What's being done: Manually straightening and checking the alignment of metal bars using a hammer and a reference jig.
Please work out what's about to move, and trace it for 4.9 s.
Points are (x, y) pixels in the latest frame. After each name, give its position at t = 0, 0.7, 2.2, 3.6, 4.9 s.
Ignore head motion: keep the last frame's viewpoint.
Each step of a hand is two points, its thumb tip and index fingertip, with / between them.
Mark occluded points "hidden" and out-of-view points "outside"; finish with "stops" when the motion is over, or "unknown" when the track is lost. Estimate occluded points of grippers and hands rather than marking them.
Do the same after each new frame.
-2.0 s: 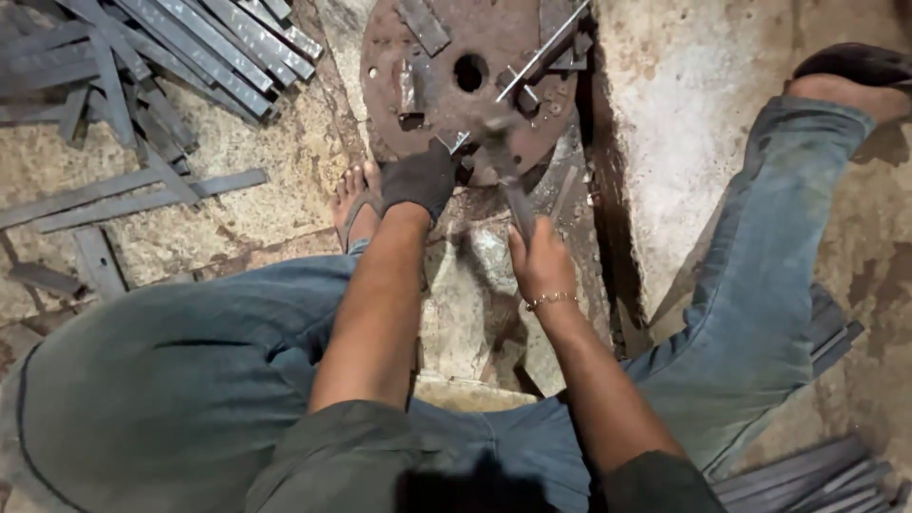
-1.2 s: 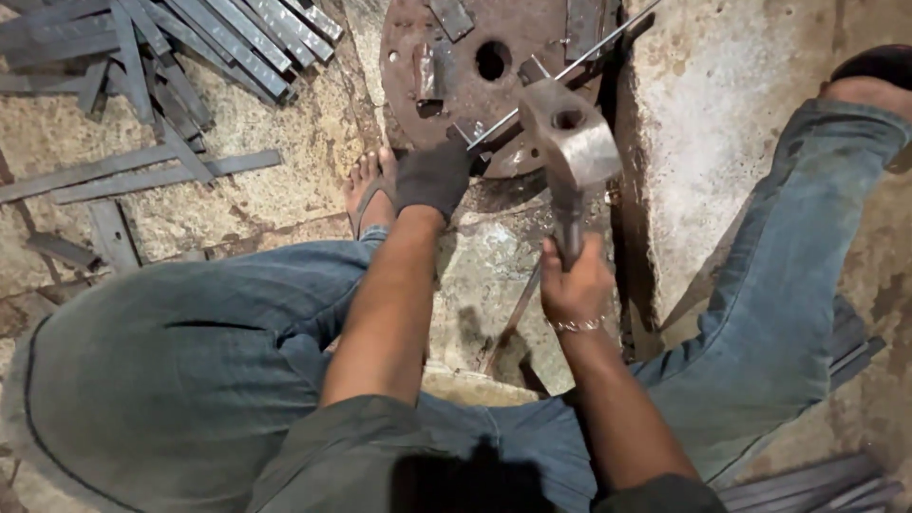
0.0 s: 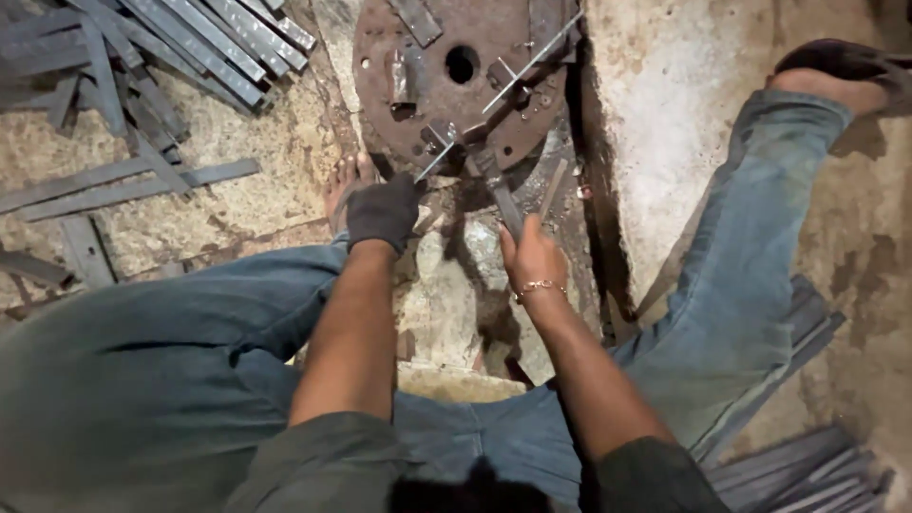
metal-handled hammer: (502, 195) (513, 185) (501, 193) (494, 195) (627, 168)
blue-grey flat steel bar: (492, 105) (486, 99) (493, 117) (506, 87) (493, 117)
left hand: (423, 189)/(408, 194) (424, 182)/(410, 194) (418, 197)/(404, 193) (426, 167)/(420, 174) (436, 205)/(420, 209)
right hand: (503, 230)/(528, 232) (507, 237)/(528, 242) (500, 238)/(521, 240) (495, 235)/(519, 235) (597, 210)/(617, 218)

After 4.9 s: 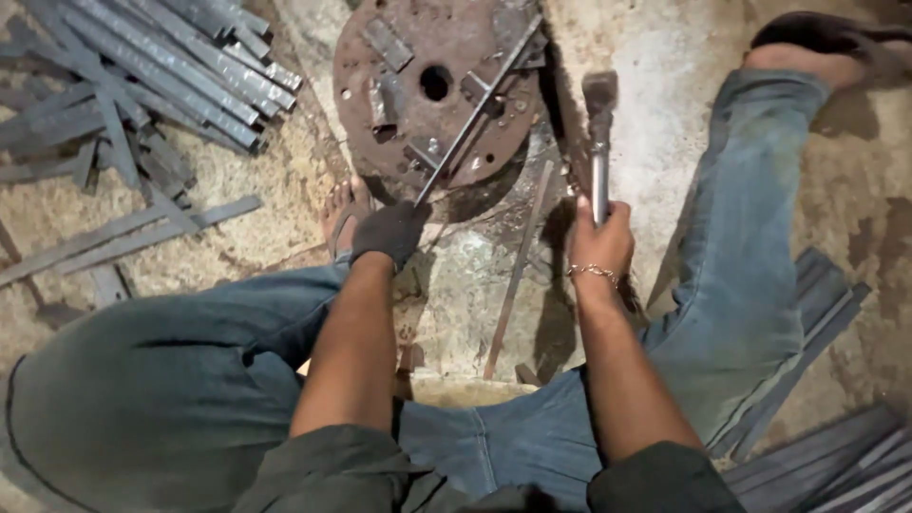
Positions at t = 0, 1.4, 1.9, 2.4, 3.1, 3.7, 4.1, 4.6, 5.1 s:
metal-handled hammer: (600, 154) (666, 193) stops
blue-grey flat steel bar: (473, 118) (845, 223) (702, 260) (679, 232) (665, 219) stops
long rusty reference straightedge: (519, 271) (519, 271) (532, 259) (557, 239) (641, 186) (642, 193) (638, 200) (644, 200) (648, 201)
left hand: (425, 209)/(412, 215) (837, 200)/(831, 222) (575, 244)/(550, 238) (595, 225)/(576, 206) (686, 138)/(684, 144) (685, 141)/(677, 153) (681, 142)/(677, 148) (685, 142)/(680, 148) (684, 144)/(678, 157)
right hand: (583, 199)/(605, 205) (784, 222)/(754, 219) (737, 230)/(729, 218) (690, 223)/(686, 207) (671, 214)/(674, 194) stops

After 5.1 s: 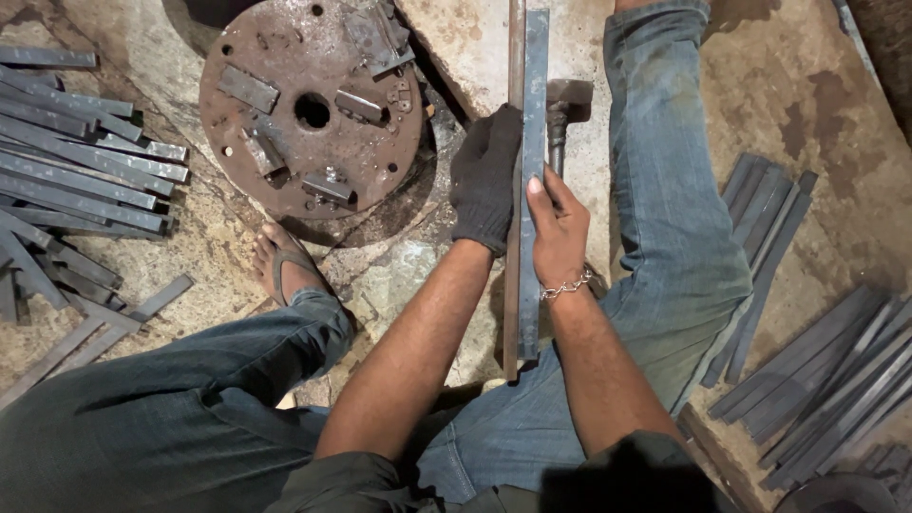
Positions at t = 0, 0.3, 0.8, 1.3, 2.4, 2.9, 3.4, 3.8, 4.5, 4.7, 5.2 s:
metal-handled hammer: (557, 148) (557, 148) (557, 148) (557, 148) (557, 148) (557, 148) (553, 158) (413, 171) (367, 195) (356, 205) (376, 198)
blue-grey flat steel bar: (533, 182) (532, 183) (533, 183) (541, 167) (443, 163) (329, 152) (346, 148) (342, 129) (330, 148) (327, 144) (320, 126)
long rusty reference straightedge: (513, 174) (514, 176) (515, 176) (478, 187) (436, 293) stops
left hand: (509, 113)/(518, 125) (509, 115)/(518, 123) (509, 115)/(518, 126) (485, 159)/(478, 166) (415, 208)/(419, 241) (302, 213)/(295, 208) (304, 223)/(300, 222) (310, 207)/(302, 214) (291, 244)/(293, 244) (285, 242)/(244, 237) (299, 215)/(296, 220)
right hand: (533, 185)/(532, 164) (533, 183)/(531, 162) (533, 185)/(532, 164) (537, 186)/(541, 162) (461, 168)/(466, 145) (471, 187)/(476, 170) (549, 185)/(567, 177) (410, 212)/(433, 205) (379, 223)/(405, 209) (369, 238)/(393, 227) (386, 234)/(412, 230)

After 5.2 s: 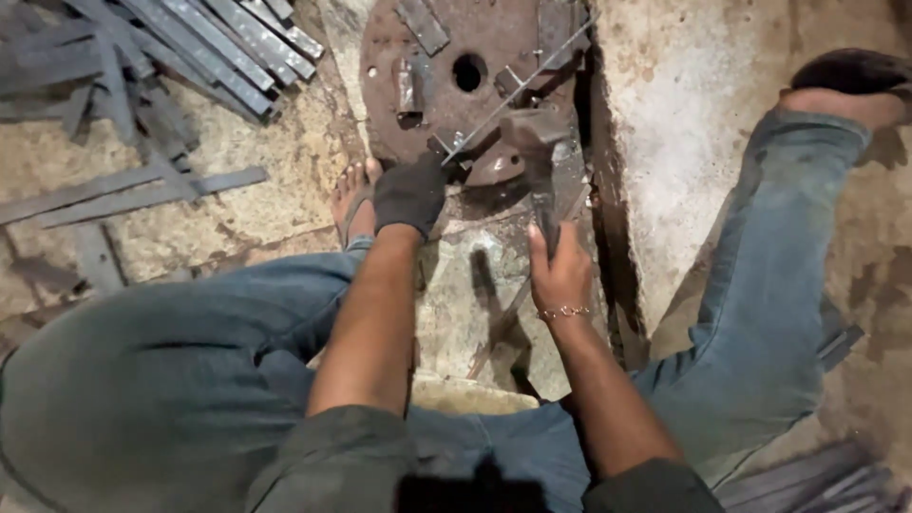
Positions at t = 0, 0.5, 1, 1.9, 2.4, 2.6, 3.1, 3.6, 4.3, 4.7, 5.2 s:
metal-handled hammer: (542, 197) (528, 177) (515, 195) (526, 187) (511, 199) (538, 194) (571, 188) (536, 199) (571, 179) (516, 201) (548, 194)
blue-grey flat steel bar: (510, 100) (518, 88) (498, 122) (508, 102) (500, 127) (499, 124) (503, 126) (523, 119) (509, 121) (506, 116) (501, 122)
left hand: (444, 171)/(434, 173) (456, 162)/(444, 153) (430, 200)/(414, 200) (452, 173)/(433, 173) (434, 192)/(422, 192) (427, 198)/(416, 196) (436, 181)/(422, 186) (451, 174)/(444, 169) (443, 177)/(435, 175) (443, 169)/(436, 172) (436, 171)/(424, 177)
right hand: (532, 233)/(550, 239) (524, 224)/(542, 226) (515, 236)/(534, 235) (516, 220)/(536, 222) (509, 233)/(536, 237) (518, 229)/(543, 229) (539, 225)/(558, 224) (526, 233)/(547, 233) (542, 216)/(566, 217) (516, 243)/(537, 240) (532, 233)/(552, 235)

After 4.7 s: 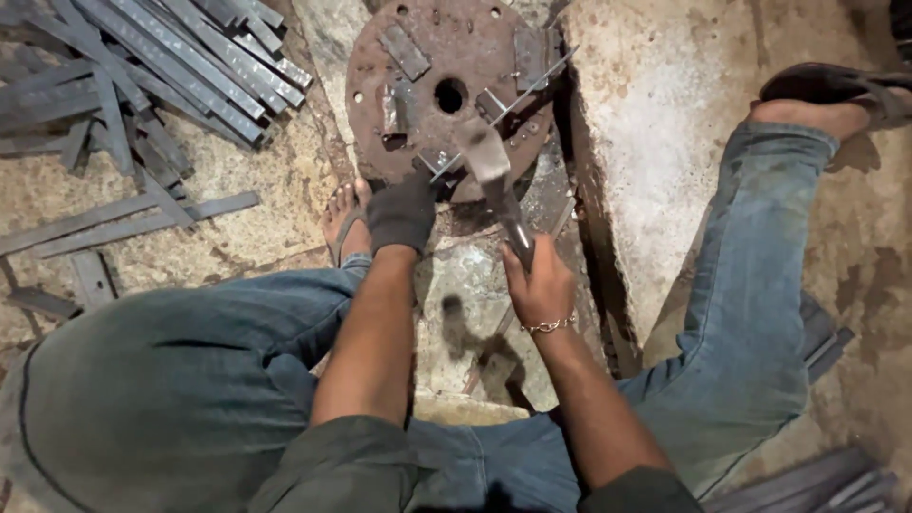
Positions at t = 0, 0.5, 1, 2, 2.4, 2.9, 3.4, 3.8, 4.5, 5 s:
metal-handled hammer: (504, 204) (534, 196) (512, 187) (721, 237) (720, 252) stops
blue-grey flat steel bar: (492, 125) (487, 130) (482, 135) (567, 175) (646, 237) (744, 285) (683, 268) (671, 271) stops
long rusty reference straightedge: (510, 311) (510, 311) (510, 311) (510, 311) (510, 311) (627, 311) (657, 288) (742, 282) (770, 280) (774, 284)
left hand: (434, 178)/(427, 181) (428, 180)/(416, 186) (425, 200)/(408, 203) (567, 227)/(563, 232) (616, 293)/(612, 286) (588, 314)/(570, 300) (616, 257)/(598, 231) (675, 213)/(671, 197) (690, 209)/(680, 198) (689, 202)/(684, 200)
right hand: (507, 244)/(527, 242) (522, 234)/(542, 235) (508, 221)/(529, 224) (669, 238)/(689, 229) (654, 218)/(655, 216) (737, 307)/(729, 297) (684, 273)/(680, 264) (680, 267)/(671, 267) stops

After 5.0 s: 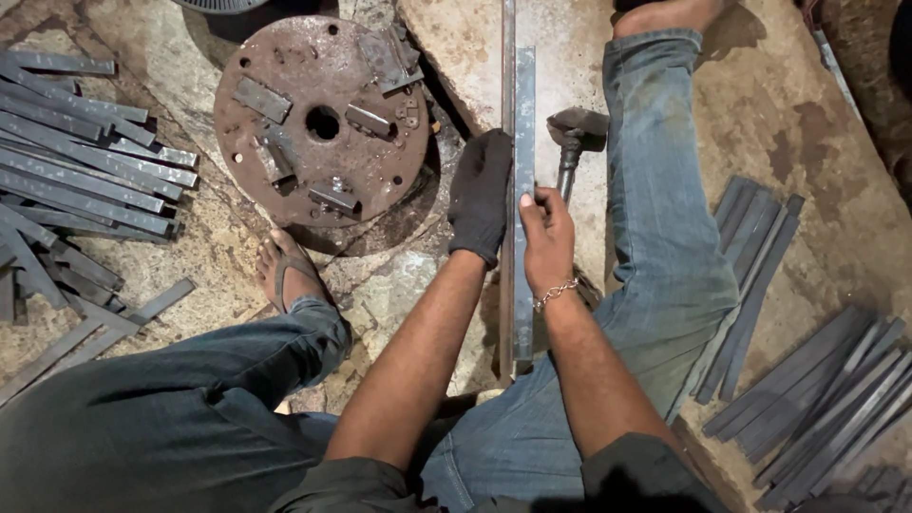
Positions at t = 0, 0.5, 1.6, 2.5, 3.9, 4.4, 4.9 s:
right hand: (525, 200)/(522, 202) (526, 198)/(523, 201) (526, 196)/(534, 174) stops

